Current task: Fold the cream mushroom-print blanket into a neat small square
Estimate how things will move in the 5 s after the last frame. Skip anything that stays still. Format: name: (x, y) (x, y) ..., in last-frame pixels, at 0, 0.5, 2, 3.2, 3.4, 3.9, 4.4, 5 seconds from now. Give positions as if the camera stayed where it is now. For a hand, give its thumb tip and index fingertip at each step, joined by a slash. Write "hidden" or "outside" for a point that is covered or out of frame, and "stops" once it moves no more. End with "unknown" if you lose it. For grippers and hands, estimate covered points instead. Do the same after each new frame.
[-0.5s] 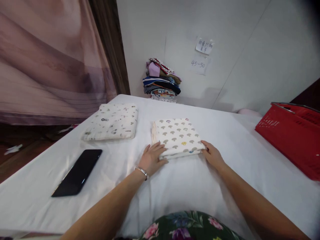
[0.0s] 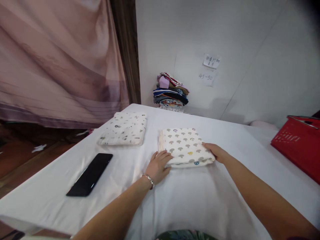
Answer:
cream mushroom-print blanket: (185, 147) (211, 157) (214, 154) (214, 155) (214, 155) (211, 157) (209, 158) (208, 158)
left hand: (168, 168)/(173, 158) (175, 173)/(179, 162) (189, 144)/(186, 143) (189, 139)/(187, 140) (188, 139)/(186, 141) stops
right hand: (202, 144)/(200, 146) (224, 150)/(221, 150) (199, 159)/(195, 148) (198, 158)/(195, 148) unknown

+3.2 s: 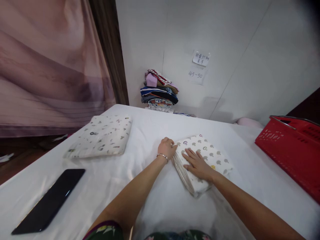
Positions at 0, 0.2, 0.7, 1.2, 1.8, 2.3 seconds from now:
left hand: (176, 145)/(174, 146) (175, 145)/(173, 146) (173, 145)/(174, 143) (175, 143)/(176, 143) (174, 143)/(175, 145) (187, 153)/(183, 143)

